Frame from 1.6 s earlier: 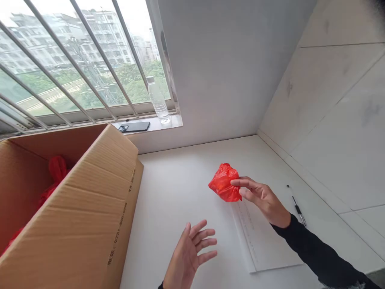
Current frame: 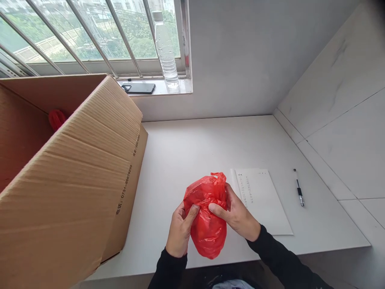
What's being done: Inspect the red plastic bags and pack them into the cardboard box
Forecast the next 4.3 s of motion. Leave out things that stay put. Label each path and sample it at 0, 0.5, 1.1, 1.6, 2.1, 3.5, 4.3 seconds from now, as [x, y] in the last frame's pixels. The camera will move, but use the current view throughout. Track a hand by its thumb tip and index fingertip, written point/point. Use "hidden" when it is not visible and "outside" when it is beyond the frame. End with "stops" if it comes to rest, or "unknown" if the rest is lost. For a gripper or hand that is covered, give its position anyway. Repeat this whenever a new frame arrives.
knotted red plastic bag: [207, 214] [216, 221] [215, 213] [214, 217] [213, 231] [206, 204] [202, 201]
left hand: [199, 205]/[201, 195] [201, 210]/[207, 195] [201, 208]/[204, 195] [202, 210]/[204, 199] [203, 209]/[209, 200] [204, 216]/[199, 193] [205, 218]/[199, 197]
right hand: [212, 204]/[212, 186] [215, 200]/[212, 193] [217, 201]/[214, 192] [215, 206]/[211, 195] [213, 208]/[210, 197] [215, 206]/[216, 183] [215, 207]/[210, 193]

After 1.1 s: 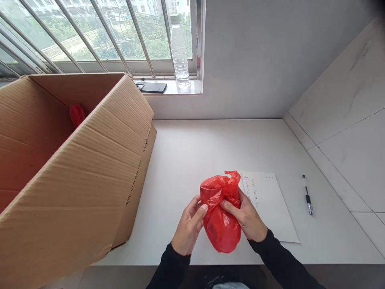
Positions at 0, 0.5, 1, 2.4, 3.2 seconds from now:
knotted red plastic bag: [221, 211] [219, 215] [218, 228] [212, 201] [208, 198]
left hand: [207, 205]/[210, 193] [208, 207]/[210, 196] [209, 206]/[215, 198] [210, 212]/[205, 190] [210, 215]/[204, 194]
right hand: [223, 199]/[220, 190] [221, 203]/[217, 194] [219, 205]/[216, 195] [221, 203]/[223, 182] [221, 205]/[216, 191]

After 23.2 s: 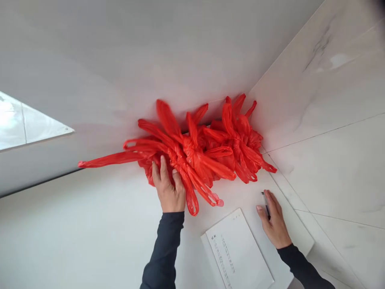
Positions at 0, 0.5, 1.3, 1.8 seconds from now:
left hand: [173, 173]/[160, 159] [164, 260]/[162, 242] outside unknown
right hand: [260, 205]/[265, 190] [283, 216]/[277, 204] outside/[223, 269] [146, 221]/[145, 210]

